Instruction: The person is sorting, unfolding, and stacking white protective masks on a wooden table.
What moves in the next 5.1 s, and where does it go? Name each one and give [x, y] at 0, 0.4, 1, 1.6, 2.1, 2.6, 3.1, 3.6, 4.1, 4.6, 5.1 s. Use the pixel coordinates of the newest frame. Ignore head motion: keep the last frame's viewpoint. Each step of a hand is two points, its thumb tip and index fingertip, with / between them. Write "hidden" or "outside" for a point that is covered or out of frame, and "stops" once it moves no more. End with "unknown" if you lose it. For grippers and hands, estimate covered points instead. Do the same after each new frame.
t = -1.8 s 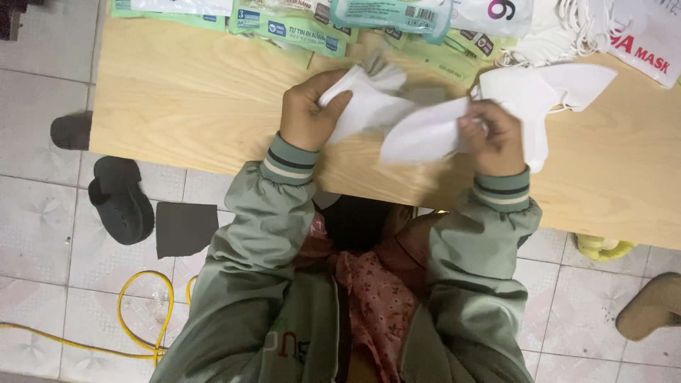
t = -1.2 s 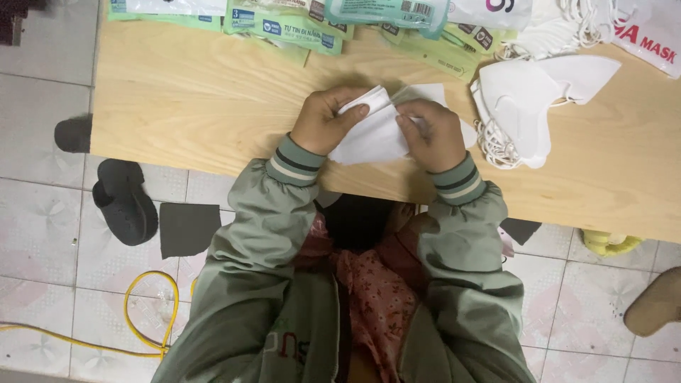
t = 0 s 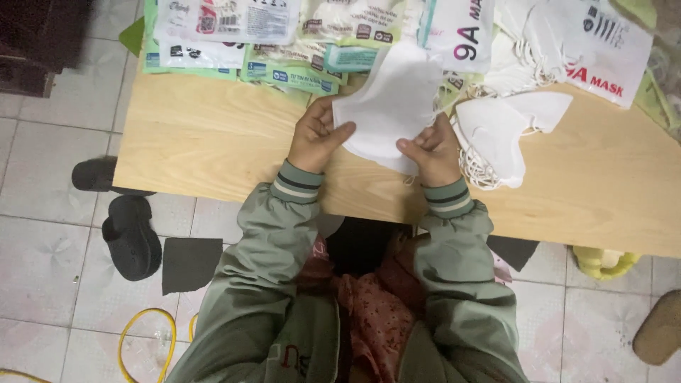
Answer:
stack of white folded masks: [392, 104] [386, 124] [388, 116] [385, 117] [384, 117] [387, 121] [355, 144] [366, 151] [382, 166] [374, 181] [374, 184]
left hand: [354, 125]/[345, 97] [362, 146]/[358, 125] [363, 138]/[362, 120] [369, 142]/[367, 119] [369, 144]/[356, 115] [382, 139]/[376, 119] [341, 140]/[344, 127] [351, 148]/[352, 132] [372, 145]/[371, 112] [363, 133]/[383, 142] [386, 135]/[409, 160]
right hand: [397, 142]/[428, 134] [396, 156]/[413, 120] [408, 144]/[412, 122] [405, 145]/[416, 134] [400, 144]/[413, 114] [397, 149]/[406, 126] [413, 155]/[408, 130] [399, 175]/[402, 144] [397, 175]/[398, 148] [416, 176]/[397, 163] [393, 189]/[387, 160]

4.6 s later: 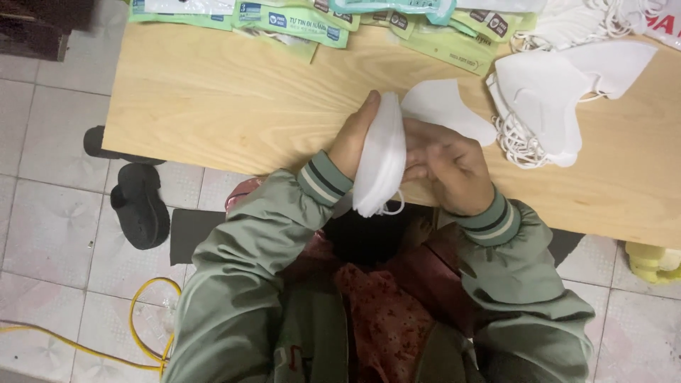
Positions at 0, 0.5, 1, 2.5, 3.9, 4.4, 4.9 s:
left hand: [370, 96]/[396, 108] [391, 93]/[421, 126] [370, 98]/[393, 99] [369, 97]/[386, 99] [371, 95]/[384, 100] [371, 92]/[380, 98] [372, 91]/[385, 102]
right hand: [431, 148]/[408, 132] [402, 163]/[396, 128] [408, 158]/[399, 151] [406, 160]/[399, 141] [414, 150]/[403, 138] [408, 158]/[404, 132] [412, 150]/[401, 143]

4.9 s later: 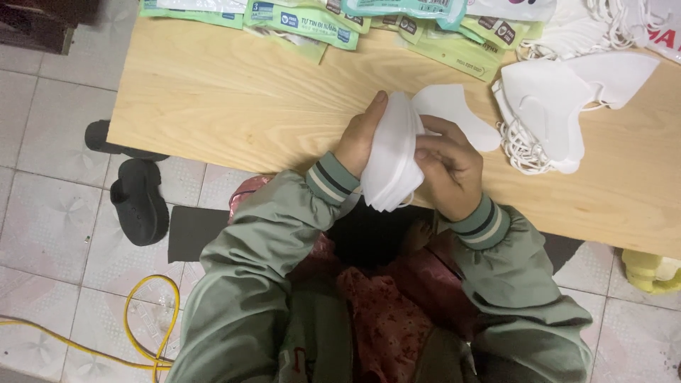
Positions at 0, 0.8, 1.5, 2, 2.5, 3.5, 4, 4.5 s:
stack of white folded masks: [392, 152] [394, 150] [394, 150] [393, 150] [393, 151] [395, 150] [398, 145] [429, 107]
left hand: [380, 93]/[391, 104] [385, 89]/[388, 95] [384, 87]/[395, 108] [385, 87]/[388, 99] [388, 90]/[392, 100] [387, 86]/[393, 101] [389, 95]/[399, 104] [371, 91]/[335, 71]
right hand: [420, 152]/[409, 144] [415, 151]/[427, 120] [408, 161]/[410, 133] [412, 155]/[423, 117] [419, 150]/[411, 132] [409, 160]/[412, 127] [410, 154]/[434, 103] [453, 123]/[469, 94]

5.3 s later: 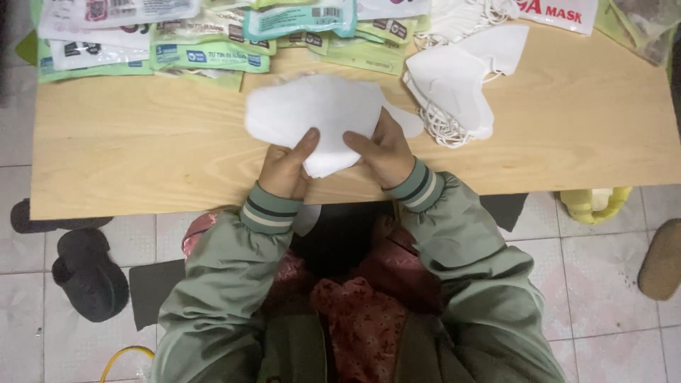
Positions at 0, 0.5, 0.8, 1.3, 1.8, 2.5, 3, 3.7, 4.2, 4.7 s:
stack of white folded masks: [316, 119] [294, 125] [268, 125] [257, 127] [241, 113] [124, 113] [347, 81] [404, 76] stops
white 9A MASK plastic pouch: [555, 14] [555, 14] [555, 14] [552, 1] outside [280, 118] [265, 119] [265, 124] stops
left hand: [311, 133]/[314, 119] [295, 133]/[277, 106] [275, 142]/[256, 107] [264, 140]/[247, 111] [248, 126]/[221, 96] [142, 127]/[106, 115] [326, 127]/[310, 103] [317, 125]/[319, 114] [319, 122]/[304, 104] [300, 123]/[299, 110]
right hand: [347, 131]/[353, 107] [361, 141]/[363, 91] [568, 90]/[557, 71] [536, 45]/[541, 19] [601, 25]/outside [308, 177]/[299, 171] [374, 100]/[398, 84] [418, 93]/[426, 70] [419, 91]/[429, 68] [419, 87]/[434, 68]

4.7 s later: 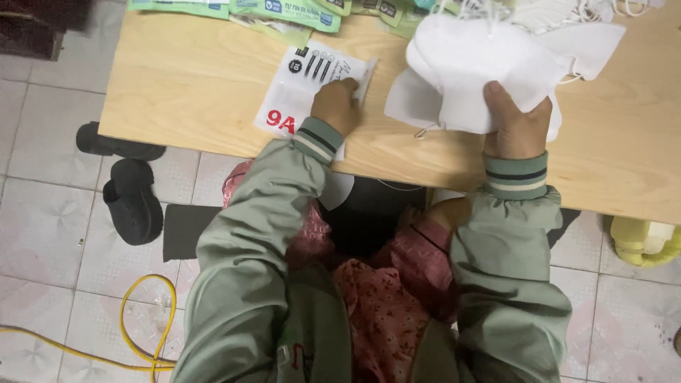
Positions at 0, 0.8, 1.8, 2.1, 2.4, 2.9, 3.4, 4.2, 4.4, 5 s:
stack of white folded masks: [484, 69] [350, 176] [389, 117] [388, 117] [380, 125] hidden hidden hidden hidden hidden
white 9A MASK plastic pouch: [314, 94] [317, 97] [300, 85] [298, 89] [313, 100] [320, 94] [324, 89] [373, 126] [361, 129] [343, 33]
left hand: [353, 99]/[354, 85] [339, 118]/[349, 106] [318, 103]/[316, 90] [317, 93]/[318, 77] [344, 107]/[345, 90] [372, 123]/[377, 100] [385, 133]/[386, 115] [340, 96]/[291, 49] [334, 125]/[324, 97] [308, 81]/[288, 63]
right hand: [495, 84]/[517, 66] [374, 164]/[356, 131] [420, 118]/[413, 89] [417, 122]/[420, 81] [394, 130]/[394, 99] [376, 130]/[378, 94] [372, 120]/[383, 102] [434, 90]/[436, 82] [448, 82]/[450, 73] [363, 75]/[374, 56]

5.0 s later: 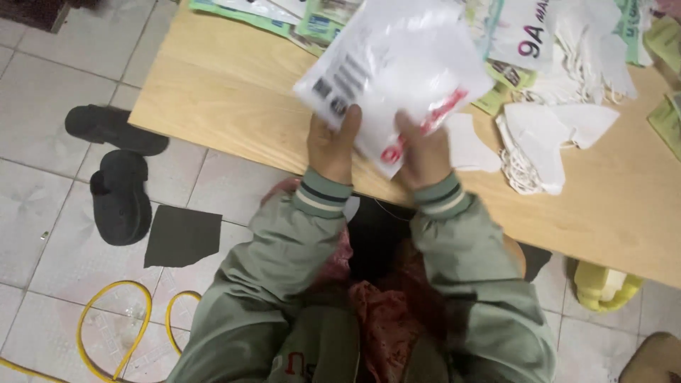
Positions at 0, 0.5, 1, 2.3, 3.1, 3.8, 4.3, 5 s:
single white folded mask: [469, 146] [469, 146] [469, 146] [421, 152] [430, 142] [424, 131] [424, 129] [423, 123]
white 9A MASK plastic pouch: [394, 80] outside hidden hidden hidden hidden hidden hidden
pile of white masks with ear loops: [535, 147] [535, 147] hidden [529, 141] [526, 137] [507, 148] [498, 150] [492, 151]
left hand: [358, 115]/[338, 96] [364, 127]/[337, 101] [372, 131]/[357, 103] [423, 129]/[433, 118] [429, 122]/[434, 118] [420, 108]/[426, 102] [421, 109]/[427, 103] [418, 101]/[422, 97]
right hand: [404, 118]/[413, 103] outside [501, 107]/[500, 95] [565, 115]/[578, 103] [566, 129]/[574, 114] [534, 131]/[551, 119] [517, 141]/[535, 128] [522, 128]/[529, 121]

